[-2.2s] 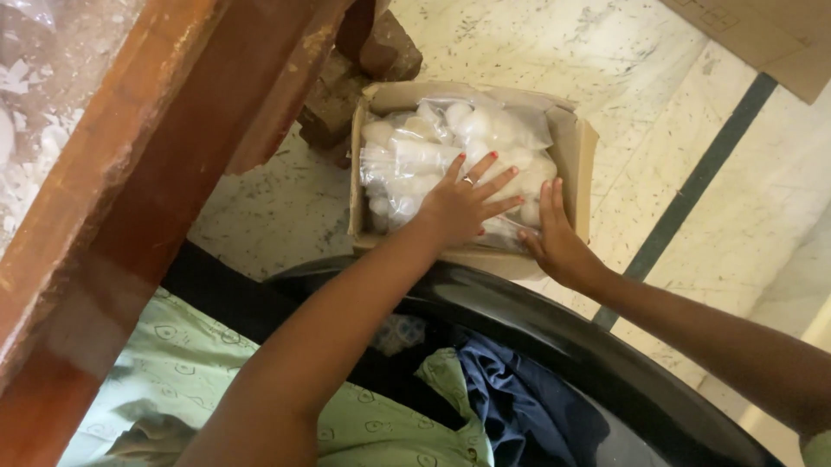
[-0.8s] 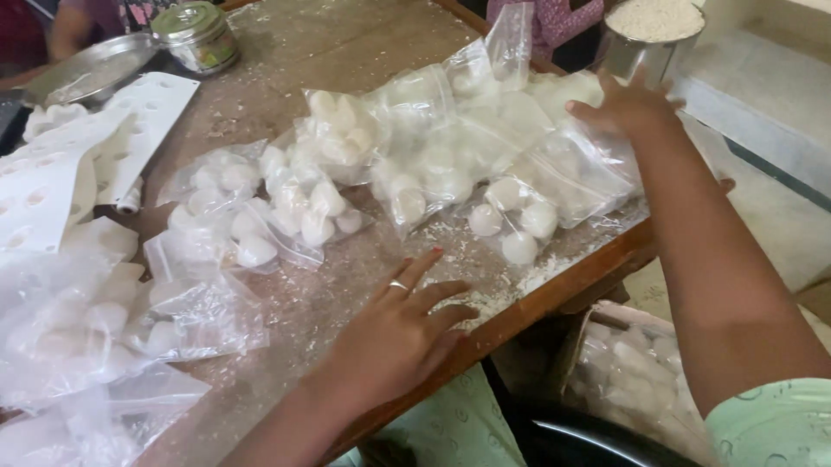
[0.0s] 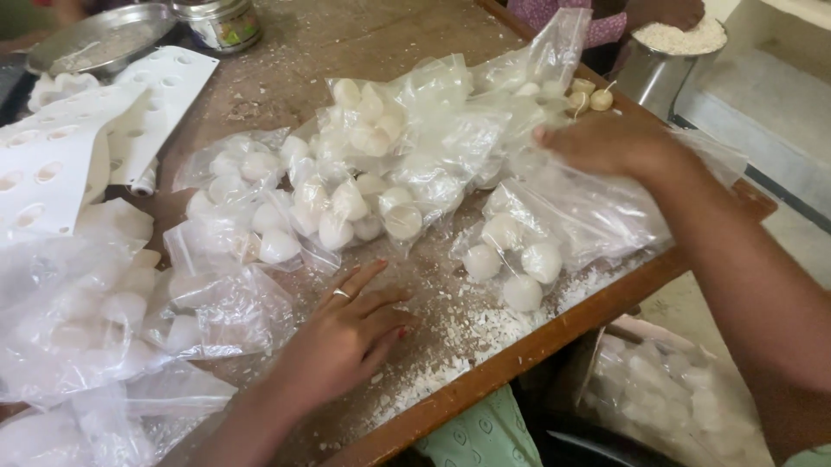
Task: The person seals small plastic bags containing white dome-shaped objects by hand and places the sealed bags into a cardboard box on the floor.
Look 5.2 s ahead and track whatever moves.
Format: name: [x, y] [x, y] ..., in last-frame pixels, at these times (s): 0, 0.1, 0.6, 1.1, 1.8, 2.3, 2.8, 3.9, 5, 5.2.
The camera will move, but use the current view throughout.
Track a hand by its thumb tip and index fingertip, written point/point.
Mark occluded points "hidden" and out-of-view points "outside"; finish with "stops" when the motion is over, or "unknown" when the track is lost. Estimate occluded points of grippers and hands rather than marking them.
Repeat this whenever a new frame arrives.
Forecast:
clear bag with a row of white domes: [539, 75] [543, 75] [494, 87] [411, 88] [331, 238] [330, 248] [342, 248] [354, 256] stops
left hand: [399, 333]/[406, 321] [392, 333]/[399, 321] [389, 322]/[396, 306] [295, 241]/[262, 198] [287, 236]/[296, 237] [289, 231]/[290, 222] [310, 245]/[313, 232] [323, 258]/[316, 243] [333, 264]/[321, 247] [328, 259]/[317, 254]
right hand: [540, 133]/[547, 130] [562, 58]/[578, 59] [465, 93]/[466, 85] [440, 22]/[451, 30] [394, 192]/[386, 174] [365, 230]/[364, 203] [381, 219]/[373, 202] [398, 244]/[391, 221] [375, 258]/[357, 231] [383, 250]/[369, 225]

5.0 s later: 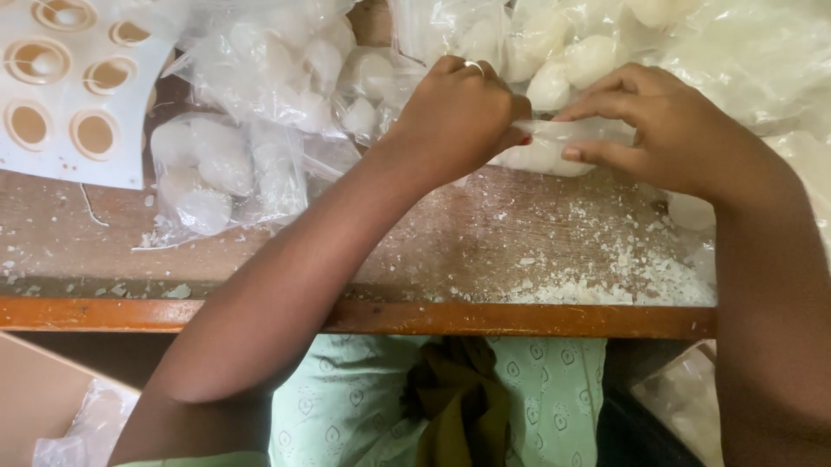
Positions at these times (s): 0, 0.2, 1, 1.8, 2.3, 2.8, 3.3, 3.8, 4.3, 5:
clear bag with a row of white domes: [552, 147] [543, 145] outside [702, 392] [697, 386] hidden hidden hidden hidden hidden
clear zip bag of white domes: [761, 75] [761, 75] [761, 75] [761, 75] [761, 75] [761, 75] [761, 75] [791, 87] [732, 69] [557, 233]
clear zip bag of white and cream domes: hidden hidden hidden hidden hidden hidden hidden [793, 111] [784, 39] [620, 153]
left hand: [523, 144]/[518, 119] [520, 136]/[506, 125] outside [670, 384]/[696, 363] [685, 384]/[695, 364] outside/[766, 462] [689, 320]/[714, 308] [672, 106]/outside [662, 114]/[681, 100] [526, 300]/[520, 276]
right hand: [572, 161]/[564, 123] [581, 157]/[576, 123] outside [713, 408]/[724, 387] [693, 398]/[710, 371] outside [819, 53]/outside outside [820, 144]/outside [641, 321]/[648, 299]

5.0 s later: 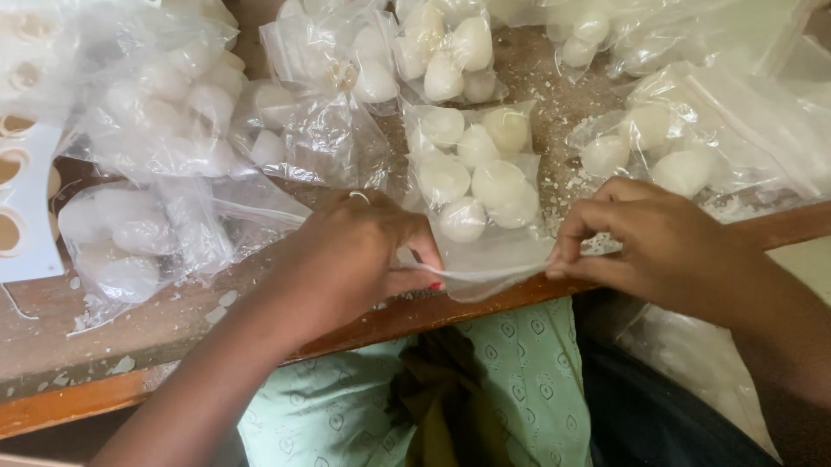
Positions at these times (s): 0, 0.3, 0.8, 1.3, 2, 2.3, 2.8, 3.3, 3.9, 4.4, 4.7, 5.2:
clear zip bag of white domes: [478, 218] [484, 226] [470, 243] [469, 226] [477, 212] [684, 268] [731, 349] [679, 355] [674, 360] [679, 350] hidden hidden
left hand: [438, 286]/[433, 267] [415, 222]/[420, 223] [428, 304]/[433, 290] [427, 259]/[435, 242] [434, 219]/[425, 201] [623, 170]/[620, 145] [710, 319]/[724, 298] [653, 364]/[668, 326] [633, 377]/[670, 358] [650, 365]/[675, 347] [706, 428]/[734, 422] [398, 340]/[398, 267]
right hand: [556, 278]/[561, 257] [576, 234]/[559, 221] [555, 314]/[543, 296] [516, 291]/[516, 256] [536, 222]/[540, 209] [783, 178]/[749, 187] [791, 327]/[770, 330] [690, 359]/[707, 344] [641, 392]/[675, 357] [666, 384]/[677, 347] [752, 340]/[784, 302] [495, 328]/[492, 307]

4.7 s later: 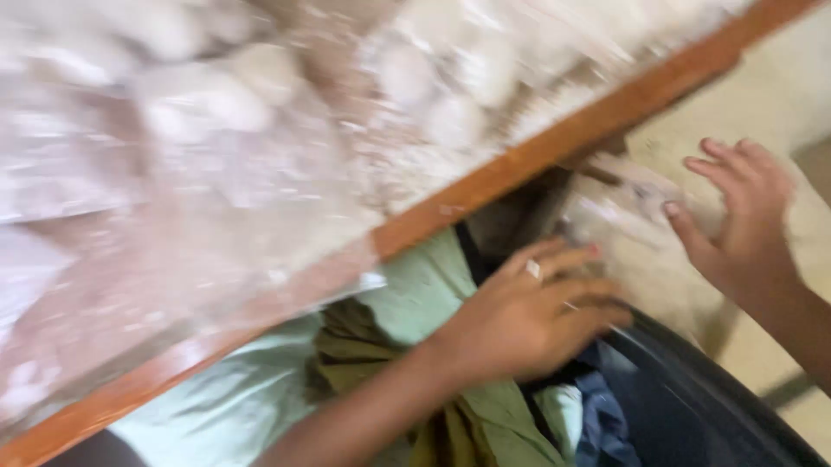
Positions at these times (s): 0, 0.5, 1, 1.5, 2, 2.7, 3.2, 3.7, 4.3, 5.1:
clear zip bag of white and cream domes: [247, 182] [247, 182] [260, 183] [256, 173] [253, 168] [256, 164] [263, 154] [247, 160] [248, 146] [236, 144]
left hand: [589, 331]/[614, 317] [218, 340]/[165, 268] [226, 307]/[216, 282] [225, 280]/[223, 279] [214, 266]/[220, 265] [254, 254]/[248, 244] [223, 237]/[231, 224] [229, 240]/[211, 196] [221, 201]/[222, 188] [208, 182]/[223, 179]
right hand: [661, 218]/[683, 170] [332, 295]/[320, 274] [384, 239]/[357, 225] [360, 225]/[361, 177] [319, 268]/[306, 240] [344, 227]/[338, 216] [364, 181]/[366, 165] [297, 223]/[298, 209] [323, 179]/[337, 152] [297, 173]/[282, 147]

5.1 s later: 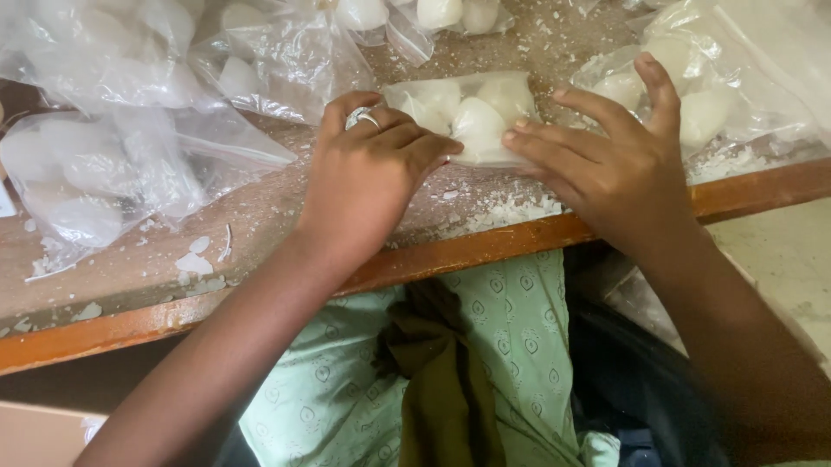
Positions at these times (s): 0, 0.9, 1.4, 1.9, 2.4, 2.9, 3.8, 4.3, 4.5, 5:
clear zip bag of white and cream domes: [465, 121] [630, 143] [829, 307] [670, 334] [679, 333] [679, 331] hidden hidden hidden hidden
clear bag of four small white domes: hidden hidden hidden hidden hidden hidden outside outside outside [496, 114]
left hand: [434, 146]/[445, 147] [575, 98]/[571, 86] [800, 270]/[795, 230] [670, 314]/[654, 291] [676, 349]/[703, 324] [676, 354]/[696, 323] [629, 174]/[643, 161] outside outside [462, 177]/[451, 169]
right hand: [512, 164]/[510, 138] [702, 91]/[679, 75] outside [705, 335]/[705, 334] [709, 337]/[717, 319] [699, 337]/[698, 320] [782, 59]/[795, 58] unknown

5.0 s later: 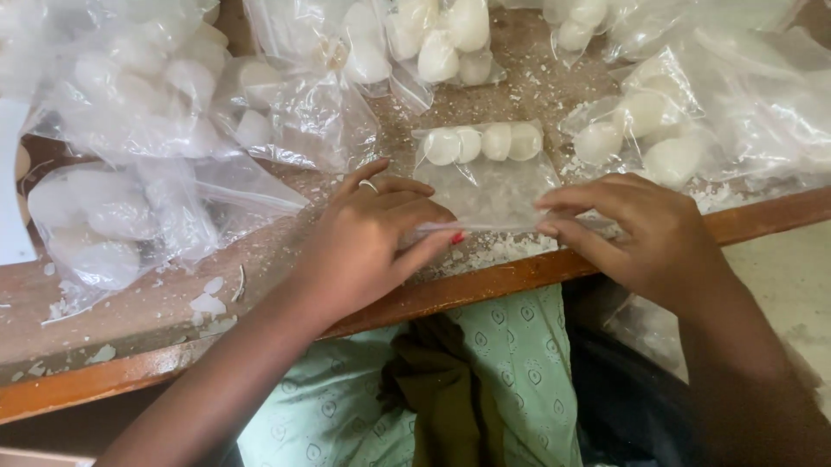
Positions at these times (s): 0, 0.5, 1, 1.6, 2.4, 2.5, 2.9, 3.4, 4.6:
clear bag of four small white domes: [483, 175] [480, 170] [481, 167] [480, 166] [466, 152] [473, 153] [641, 193] [726, 320] [610, 336]
left hand: [454, 233]/[445, 225] [448, 215]/[435, 199] [452, 210]/[455, 196] [463, 216]/[455, 175] [428, 188]/[425, 148] [424, 175]/[424, 150] [574, 166]/[569, 145] [705, 306]/[700, 281] [603, 357]/[599, 351]
right hand: [551, 230]/[550, 213] [514, 224]/[519, 205] [523, 211]/[530, 192] [505, 208]/[509, 191] [516, 171]/[515, 159] [519, 174]/[521, 157] [719, 188]/[692, 172] [770, 324]/[754, 322] [624, 347]/[612, 332]

